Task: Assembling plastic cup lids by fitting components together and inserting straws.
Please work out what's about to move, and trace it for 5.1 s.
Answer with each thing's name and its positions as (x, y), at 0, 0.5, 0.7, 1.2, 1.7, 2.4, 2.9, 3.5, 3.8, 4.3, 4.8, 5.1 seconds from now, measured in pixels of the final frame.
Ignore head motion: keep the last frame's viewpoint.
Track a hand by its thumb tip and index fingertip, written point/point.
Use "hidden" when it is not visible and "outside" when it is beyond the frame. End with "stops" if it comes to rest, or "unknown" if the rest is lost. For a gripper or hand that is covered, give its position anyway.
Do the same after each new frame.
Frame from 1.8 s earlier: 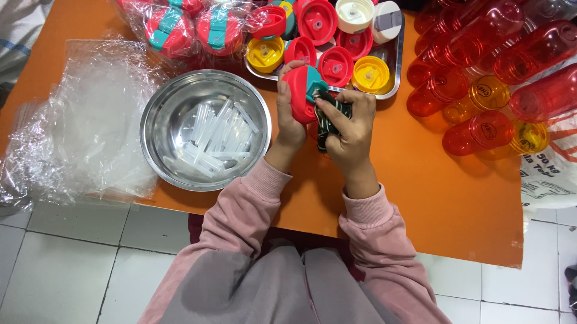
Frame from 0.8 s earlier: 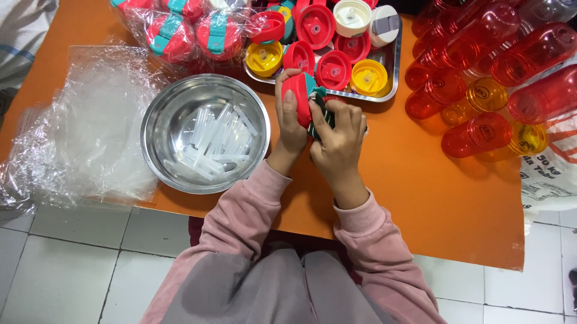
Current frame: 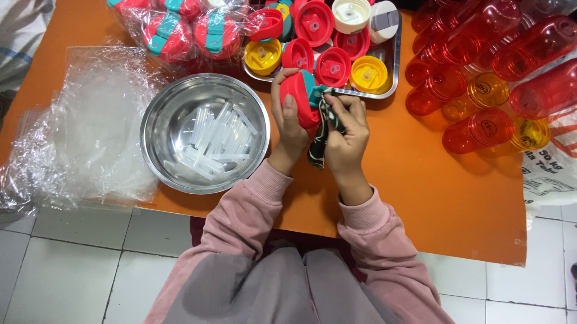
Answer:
red lid with teal flip cap: (301, 98) (301, 96) (311, 105) (297, 87) (327, 90) (321, 88) (324, 100) (325, 112) (320, 111) (310, 105) (327, 90) (327, 87)
dark green leaf-patterned cloth: (323, 133) (323, 133) (340, 140) (330, 153) (329, 166) (344, 145) (334, 134) (342, 132) (340, 141) (330, 142) (324, 140) (339, 133)
left hand: (288, 98)/(296, 73) (280, 93)/(294, 67) (278, 98)/(304, 70) (264, 89)/(274, 65) (325, 112)/(302, 77) (296, 98)/(296, 68) (312, 107)/(319, 70) (317, 116)/(332, 78) (300, 105)/(329, 73) (289, 84)/(315, 63) (304, 107)/(310, 81) (317, 110)/(293, 63)
right hand: (331, 119)/(325, 94) (340, 131)/(323, 100) (358, 105)/(354, 78) (334, 107)/(326, 112) (328, 105)/(336, 82) (374, 96)/(376, 79) (330, 104)/(329, 102) (357, 96)/(358, 89) (355, 98)/(351, 97) (343, 100)/(343, 91) (349, 106)/(356, 83) (362, 101)/(375, 76)

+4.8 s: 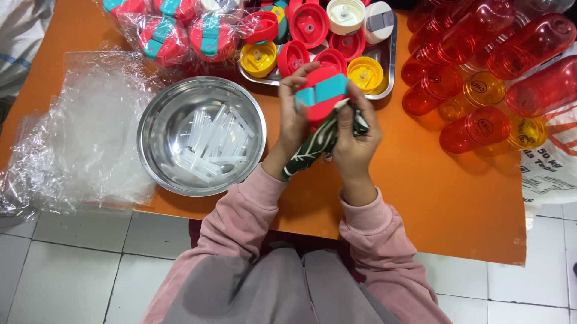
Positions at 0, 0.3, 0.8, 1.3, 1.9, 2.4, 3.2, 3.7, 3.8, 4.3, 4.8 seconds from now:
red lid with teal flip cap: (323, 93) (323, 90) (311, 96) (299, 98) (311, 104) (309, 98) (313, 102) (318, 102) (318, 100) (300, 94) (302, 99)
dark green leaf-patterned cloth: (320, 142) (335, 135) (332, 140) (316, 157) (331, 147) (334, 131) (332, 131) (340, 130) (344, 127) (317, 128) (318, 127)
left hand: (300, 110)/(306, 84) (313, 112)/(289, 66) (276, 89)/(304, 67) (303, 105)/(308, 98) (305, 103)/(318, 82) (302, 95)/(327, 84) (304, 92)/(320, 76) (313, 98)/(312, 73) (309, 93)/(310, 72) (297, 94)/(284, 74) (290, 87)/(289, 74)
right hand: (345, 108)/(351, 85) (357, 103)/(370, 78) (317, 122)/(335, 99) (299, 129)/(304, 103) (342, 119)/(351, 84) (342, 112)/(346, 106) (350, 109)/(337, 99) (356, 105)/(353, 84) (368, 108)/(370, 93) (308, 119)/(306, 108) (318, 126)/(306, 114)

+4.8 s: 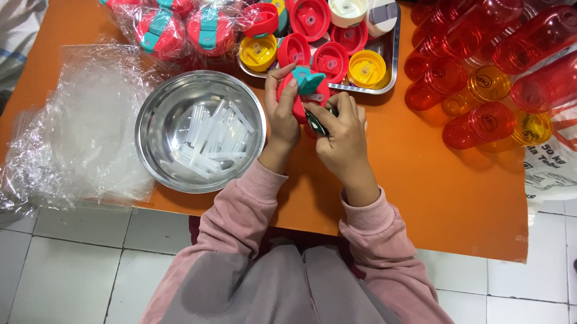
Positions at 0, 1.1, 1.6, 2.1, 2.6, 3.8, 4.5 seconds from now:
red lid with teal flip cap: (303, 93) (314, 95) (303, 96) (301, 96) (298, 93) (323, 105) (321, 107)
dark green leaf-patterned cloth: (319, 121) (333, 128) (325, 129) (332, 121) (316, 138) (334, 136) (345, 112)
left hand: (290, 80)/(290, 67) (296, 82)/(298, 63) (286, 81)/(280, 65) (289, 83)/(284, 65) (283, 84)/(273, 65) (312, 86)/(319, 75) (301, 87)/(310, 78)
right hand: (319, 120)/(306, 109) (331, 107)/(333, 104) (318, 109)/(322, 101) (320, 115)/(316, 105) (310, 119)/(304, 112) (346, 98)/(337, 92) (336, 104)/(329, 89)

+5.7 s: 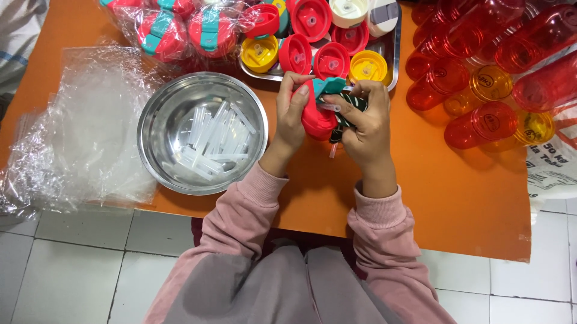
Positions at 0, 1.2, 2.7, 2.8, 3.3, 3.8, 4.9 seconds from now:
red lid with teal flip cap: (320, 107) (318, 102) (344, 123) (344, 123) (345, 126) (283, 80) (289, 72)
dark green leaf-patterned cloth: (348, 111) (344, 131) stops
left hand: (303, 87)/(312, 79) (298, 88)/(306, 76) (343, 132)/(346, 100) (343, 131)/(347, 102) (346, 130)/(349, 109) (268, 69)/(265, 62) (259, 75)/(276, 62)
right hand: (343, 106)/(326, 96) (375, 103)/(366, 89) (343, 114)/(348, 105) (344, 114)/(349, 110) (344, 117)/(350, 114) (376, 123)/(363, 118) (364, 128)/(368, 125)

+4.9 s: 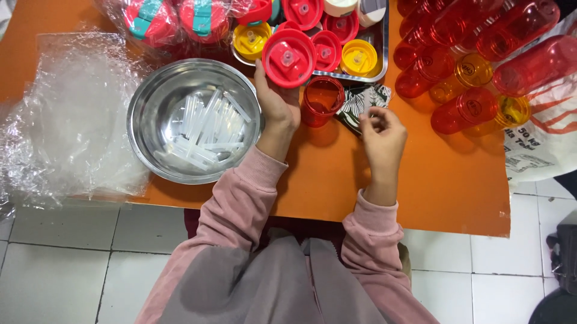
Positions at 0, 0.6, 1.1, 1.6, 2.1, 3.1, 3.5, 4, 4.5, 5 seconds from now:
red lid with teal flip cap: (288, 59) (298, 70) (292, 72) (284, 76) (295, 82) (303, 77) (303, 90) (292, 80) (294, 76) (326, 71)
translucent plastic straw: (353, 119) (303, 69) (290, 58) (282, 57) (298, 68) (310, 42) (328, 61) (306, 73) (285, 39) (312, 19)
left hand: (258, 62)/(275, 49) (267, 58)/(284, 47) (267, 63)/(275, 42) (270, 76)/(267, 43) (288, 87)/(292, 47) (261, 69)/(294, 45) (273, 83)/(298, 52) (266, 75)/(282, 51) (260, 55)/(287, 55) (283, 70)/(308, 60)
right hand: (362, 114)/(366, 112) (317, 75)/(317, 69) (314, 66)/(313, 66) (306, 73)/(305, 70) (316, 79)/(316, 82) (315, 103)/(337, 27) (311, 92)/(328, 79) (297, 85)/(305, 84) (322, 72)/(323, 42) (311, 110)/(335, 41)

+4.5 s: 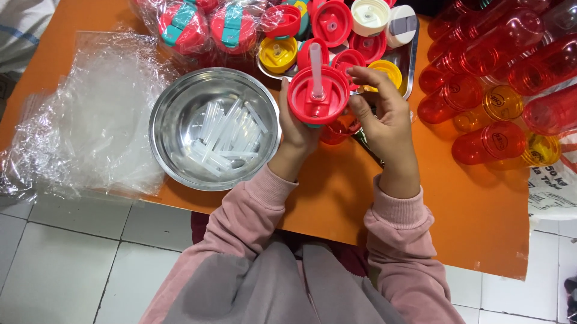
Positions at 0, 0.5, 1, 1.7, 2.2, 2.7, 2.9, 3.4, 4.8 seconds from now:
red lid with teal flip cap: (318, 95) (352, 96) (421, 103) (350, 109) (344, 111) (347, 109) (348, 116) (352, 117) (354, 123)
translucent plastic straw: (316, 71) (346, 74) (387, 80) hidden hidden hidden hidden hidden hidden
left hand: (286, 73)/(314, 74) (308, 89)/(334, 80) (363, 139)/(330, 89) (357, 137)/(341, 95) (355, 136)/(339, 99) (352, 133)/(339, 103) (352, 130)/(339, 100) (354, 131)/(341, 98) (355, 145)/(348, 104)
right hand: (348, 96)/(351, 67) (332, 133)/(364, 67) (395, 126)/(446, 82) (342, 134)/(343, 89) (348, 142)/(336, 99) (330, 130)/(332, 98) (335, 138)/(331, 109) (344, 123)/(366, 86) (333, 148)/(363, 99)

